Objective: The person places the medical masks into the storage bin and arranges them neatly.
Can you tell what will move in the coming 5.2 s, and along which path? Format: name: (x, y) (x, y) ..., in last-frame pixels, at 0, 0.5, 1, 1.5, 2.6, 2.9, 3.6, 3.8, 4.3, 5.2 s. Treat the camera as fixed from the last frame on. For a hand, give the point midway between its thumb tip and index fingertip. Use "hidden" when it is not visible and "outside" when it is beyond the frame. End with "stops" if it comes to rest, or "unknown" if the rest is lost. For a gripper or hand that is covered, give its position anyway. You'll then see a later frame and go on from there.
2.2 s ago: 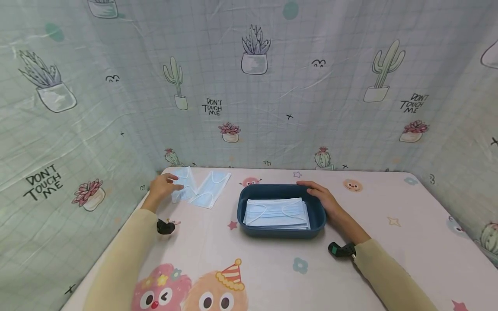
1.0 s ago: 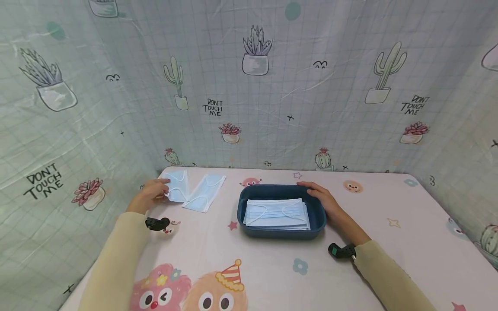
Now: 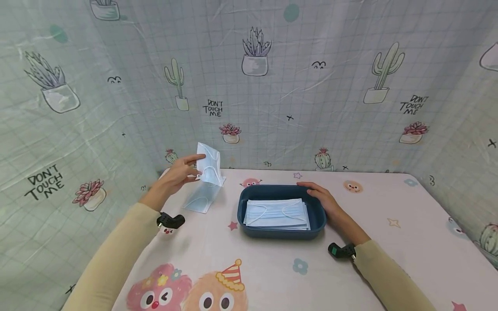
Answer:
light blue medical mask: (209, 164) (238, 165) (263, 171) (280, 189) (273, 208) stops
left hand: (201, 165) (230, 165) (254, 171) (271, 185) (266, 199) (266, 196) (259, 191) (256, 188) (241, 182) (205, 177)

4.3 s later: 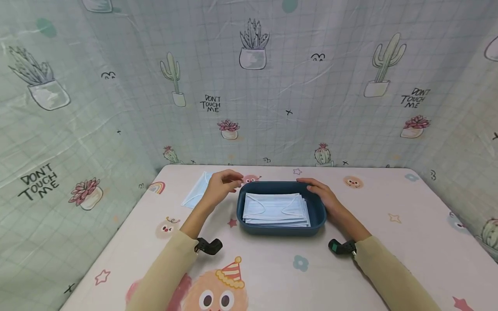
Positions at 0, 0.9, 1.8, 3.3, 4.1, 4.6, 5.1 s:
light blue medical mask: (198, 190) (198, 190) (198, 190) (190, 202) (191, 182) (214, 172) (235, 175)
left hand: (240, 179) (203, 174) (186, 195) (185, 194) (185, 176) (205, 170) (225, 171)

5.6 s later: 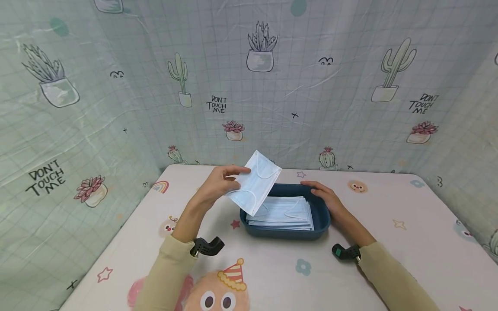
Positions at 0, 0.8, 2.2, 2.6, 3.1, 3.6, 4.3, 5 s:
light blue medical mask: (254, 182) (265, 193) (264, 204) (265, 205) (266, 204) (266, 204) (270, 202) (280, 210)
left hand: (242, 180) (251, 184) (257, 190) (261, 193) (261, 192) (260, 193) (265, 190) (276, 197)

